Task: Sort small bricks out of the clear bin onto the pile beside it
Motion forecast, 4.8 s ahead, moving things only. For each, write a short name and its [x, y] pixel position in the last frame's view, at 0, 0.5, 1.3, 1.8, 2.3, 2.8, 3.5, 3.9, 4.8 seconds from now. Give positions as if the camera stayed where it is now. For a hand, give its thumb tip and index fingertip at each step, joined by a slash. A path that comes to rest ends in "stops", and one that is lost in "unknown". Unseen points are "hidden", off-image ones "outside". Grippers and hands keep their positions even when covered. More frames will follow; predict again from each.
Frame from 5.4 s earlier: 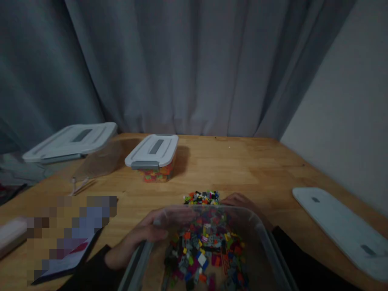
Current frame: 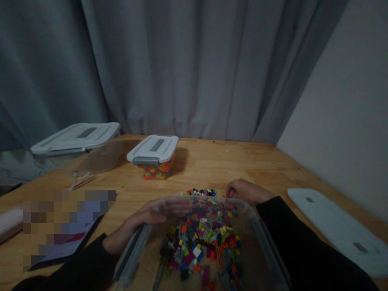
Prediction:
small magenta brick: hidden hidden hidden hidden hidden hidden [228, 191] [226, 183] [223, 208]
right hand: [229, 202]/[228, 201] [231, 200]/[228, 198] [231, 201]/[229, 200] [232, 200]/[228, 199] [232, 200]/[228, 199] [232, 198]/[227, 198] [231, 192]/[229, 193] [231, 183]/[228, 182] [232, 209]/[225, 206]

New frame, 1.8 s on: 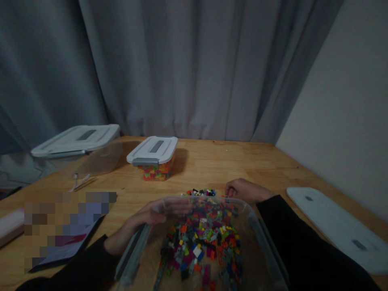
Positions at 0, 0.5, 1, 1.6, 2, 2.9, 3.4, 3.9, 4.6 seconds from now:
small magenta brick: hidden hidden hidden [227, 191] [226, 183] [222, 208] hidden hidden hidden
right hand: [232, 200]/[228, 199] [232, 200]/[228, 199] [231, 198]/[227, 198] [231, 192]/[228, 193] [230, 183]/[227, 182] [231, 208]/[224, 206] [232, 186]/[229, 186] [239, 201]/[235, 201] [236, 205]/[234, 205]

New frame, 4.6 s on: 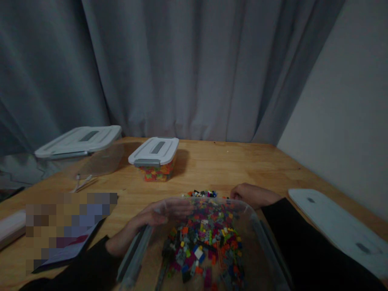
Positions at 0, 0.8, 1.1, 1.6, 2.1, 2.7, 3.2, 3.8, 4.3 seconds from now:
small red-orange brick: hidden hidden hidden hidden hidden hidden hidden [230, 198] [235, 187]
right hand: [238, 206]/[235, 207] [234, 206]/[231, 206] [233, 206]/[231, 206] [236, 206]/[233, 206] [234, 206]/[232, 206] [234, 206]/[231, 206] [235, 205]/[233, 206] [234, 204]/[232, 206] [237, 188]/[233, 189]

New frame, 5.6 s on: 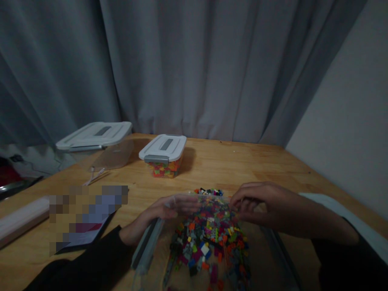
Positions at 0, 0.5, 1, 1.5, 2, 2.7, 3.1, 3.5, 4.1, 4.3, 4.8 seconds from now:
small yellow-green brick: hidden hidden hidden hidden hidden hidden hidden hidden [242, 190] [246, 202] hidden
right hand: [239, 217]/[232, 209] [235, 181]/[231, 177] [221, 215]/[221, 202] [223, 211]/[219, 202] [225, 209]/[221, 203] [226, 208]/[221, 203] [226, 207]/[221, 203] [230, 204]/[225, 200] [244, 188]/[241, 186] [245, 197]/[242, 197] [248, 196]/[241, 202]

